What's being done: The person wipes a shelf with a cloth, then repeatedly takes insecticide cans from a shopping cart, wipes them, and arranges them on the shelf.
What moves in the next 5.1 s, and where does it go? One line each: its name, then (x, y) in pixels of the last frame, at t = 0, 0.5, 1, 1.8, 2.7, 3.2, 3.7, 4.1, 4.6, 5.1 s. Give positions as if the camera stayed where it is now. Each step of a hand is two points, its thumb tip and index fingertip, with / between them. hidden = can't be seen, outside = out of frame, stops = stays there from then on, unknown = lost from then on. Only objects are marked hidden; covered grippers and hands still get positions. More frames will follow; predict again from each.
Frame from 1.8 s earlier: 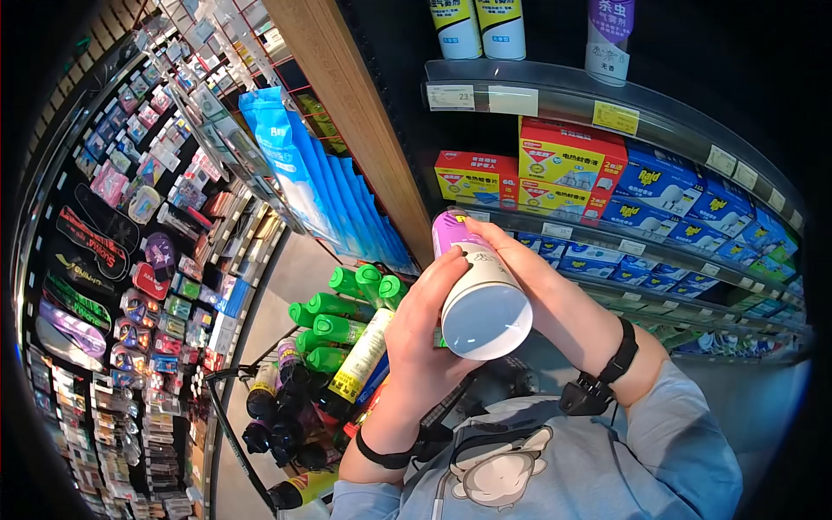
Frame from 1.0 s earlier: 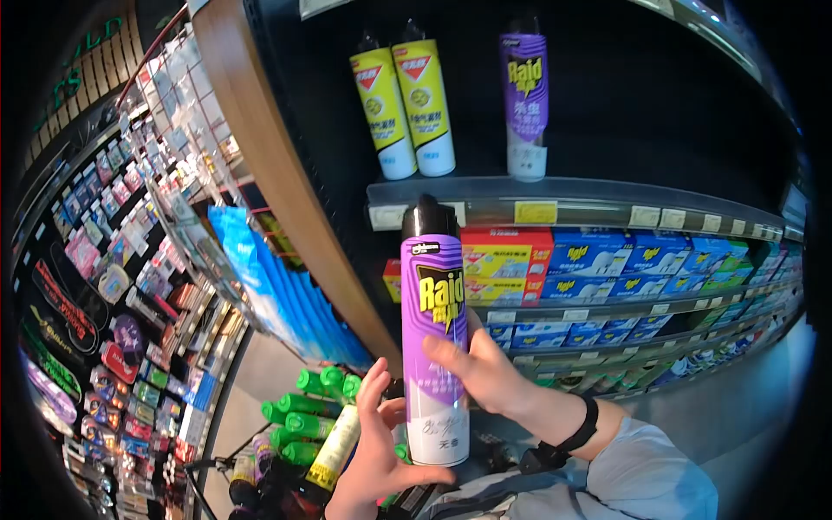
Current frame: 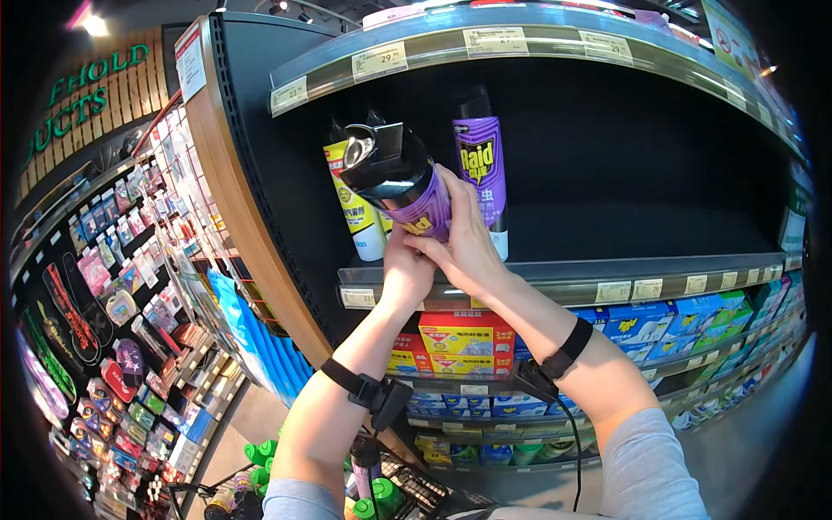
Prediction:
purple Raid spray can: (412, 198) (428, 189) (444, 184) (452, 184) (456, 183) (455, 182) (458, 202) stops
purple Raid spray can: (482, 173) (482, 178) (491, 182) (503, 181) (506, 179) (504, 178) (503, 177) (511, 184) stops
left hand: (437, 243)/(418, 207) (454, 244)/(427, 210) (465, 230)/(439, 200) (467, 233)/(428, 196) (470, 243)/(432, 196) (474, 245)/(422, 200) (434, 253)/(399, 220) (396, 471)/(394, 451) outside outside
right hand: (412, 243)/(441, 166) (481, 203)/(517, 155) (485, 232)/(501, 197) (490, 233)/(506, 199) (492, 228)/(513, 186) (496, 210)/(528, 177) (507, 199)/(530, 173) (540, 187)/(554, 166) (490, 264)/(496, 239) (300, 516)/(273, 507)

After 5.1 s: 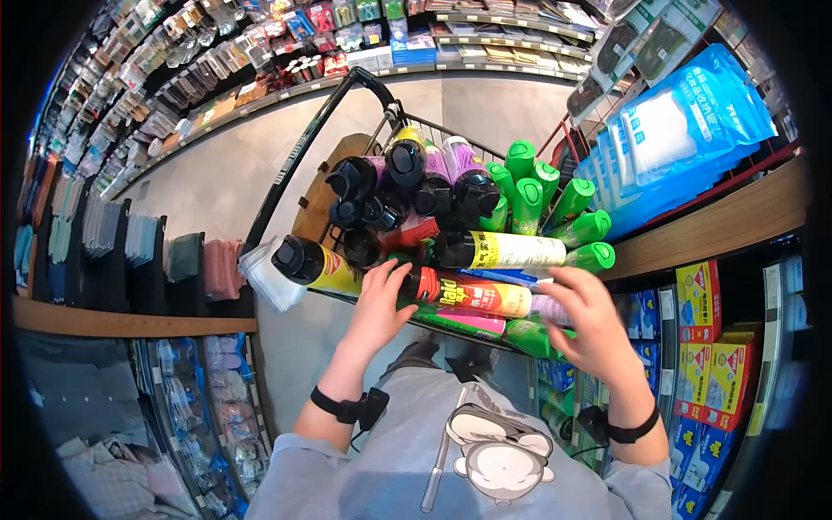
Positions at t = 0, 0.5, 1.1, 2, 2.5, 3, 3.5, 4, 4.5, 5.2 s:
red Raid spray can: (468, 294) (472, 299) (502, 303) (601, 325) (636, 418) outside outside outside outside outside
left hand: (412, 308)/(410, 266) (415, 308)/(424, 273) (481, 320)/(509, 231) (570, 376)/(591, 347) (578, 501)/(625, 445) outside outside outside outside outside
right hand: (555, 323)/(553, 286) (497, 332)/(495, 283) (499, 317)/(535, 258) (664, 342)/(655, 309) (660, 490)/(666, 458) outside outside outside outside outside

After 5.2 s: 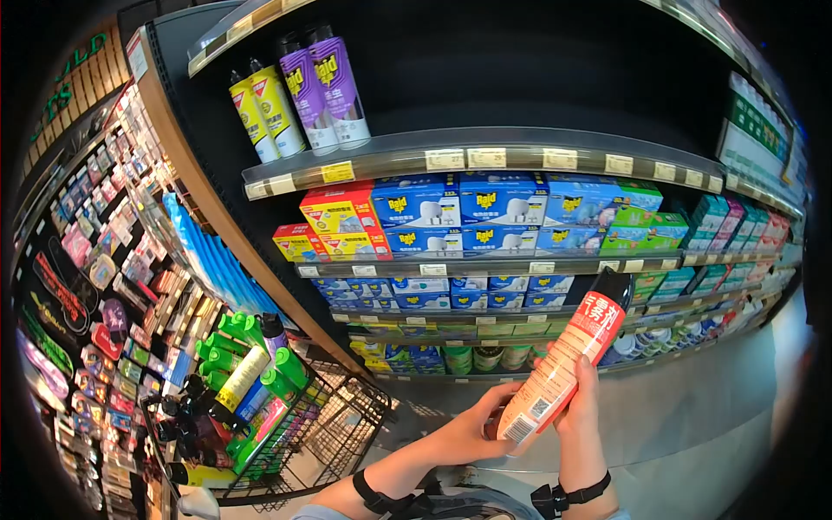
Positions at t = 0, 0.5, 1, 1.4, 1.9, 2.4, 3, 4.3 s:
red Raid spray can: (566, 361) (541, 315) (530, 272) (536, 261) (592, 235) (641, 231) (639, 232) (540, 66)
left hand: (517, 445)/(522, 384) (498, 400)/(496, 335) (485, 345)/(488, 292) (483, 325)/(492, 275) (553, 303)/(551, 251) (619, 281)/(616, 242) (628, 284)/(618, 245) (572, 115)/(567, 87)
right hand: (580, 356)/(569, 339) (544, 314)/(546, 299) (526, 267)/(536, 261) (525, 251)/(540, 249) (582, 227)/(593, 222) (659, 207)/(632, 207) (658, 209)/(628, 209) (563, 97)/(569, 53)

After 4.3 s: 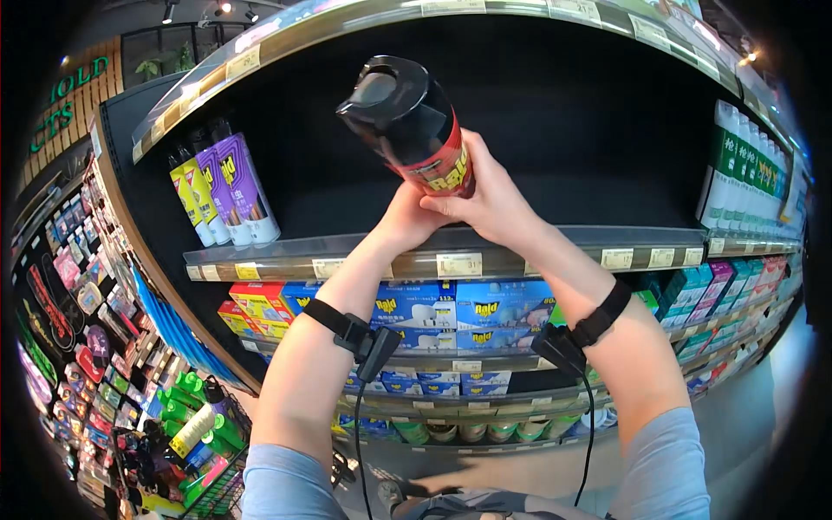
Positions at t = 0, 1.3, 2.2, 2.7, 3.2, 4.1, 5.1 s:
left hand: (465, 213)/(461, 173) (437, 199)/(424, 177) (438, 201)/(423, 175) (416, 190)/(396, 161) (344, 397)/(344, 392) (204, 511)/(202, 508) (193, 496)/(192, 494)
right hand: (426, 203)/(442, 133) (433, 199)/(449, 163) (437, 196)/(449, 159) (437, 175)/(477, 132) (476, 148)/(499, 121) (192, 453)/(170, 437) (180, 451)/(171, 446)

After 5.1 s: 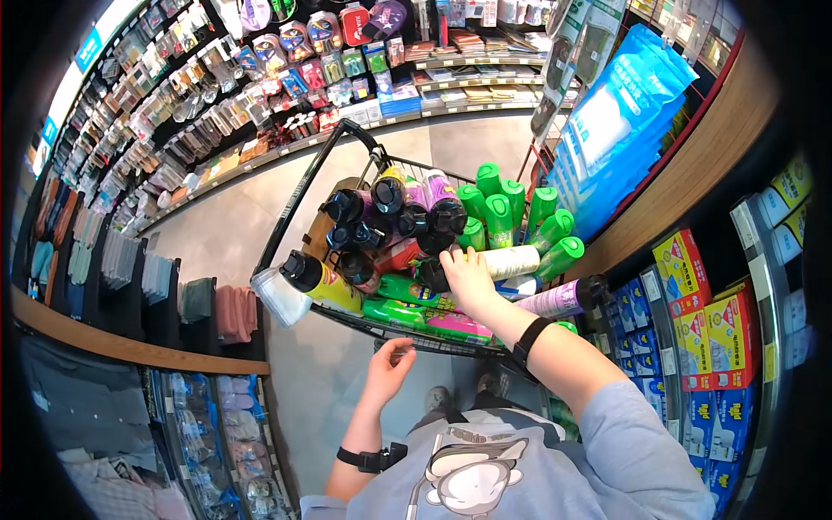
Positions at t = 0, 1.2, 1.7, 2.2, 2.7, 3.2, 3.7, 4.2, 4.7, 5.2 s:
yellow insecticide spray can: (485, 265) (486, 300) (534, 318) (573, 348) (613, 418) (623, 438) (626, 436) (701, 367) (798, 237) hidden
left hand: (414, 353)/(411, 342) (450, 353)/(435, 283) (471, 405)/(522, 357) (519, 435)/(541, 332) (562, 499)/(627, 429) (584, 516)/(642, 438) (571, 506)/(638, 437) (626, 448)/(659, 386) (771, 322)/(787, 266) (792, 229)/(797, 191)
right hand: (455, 277)/(448, 257) (492, 318)/(506, 257) (622, 268)/(555, 240) (613, 341)/(582, 312) (654, 389)/(628, 373) (664, 414)/(637, 400) (669, 412)/(643, 395) (680, 412)/(740, 367) unknown

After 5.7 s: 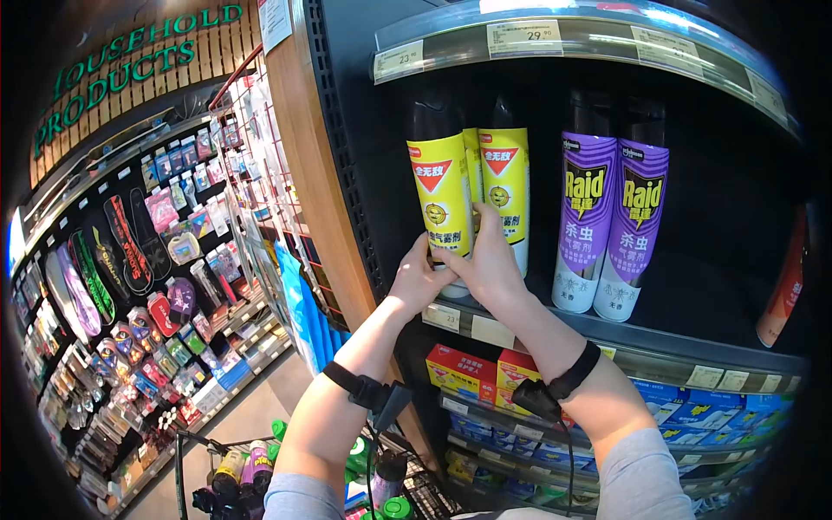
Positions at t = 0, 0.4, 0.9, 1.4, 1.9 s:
yellow insecticide spray can: (442, 198) (446, 196) (436, 195) (437, 196) (437, 216)
left hand: (462, 268)/(450, 240) (464, 277)/(436, 240) (459, 277)/(425, 239) (455, 279)/(417, 238) (311, 422)/(324, 417)
right hand: (441, 254)/(475, 206) (448, 260)/(480, 234) (442, 265)/(472, 242) (439, 264)/(473, 238) (444, 243)/(476, 235)

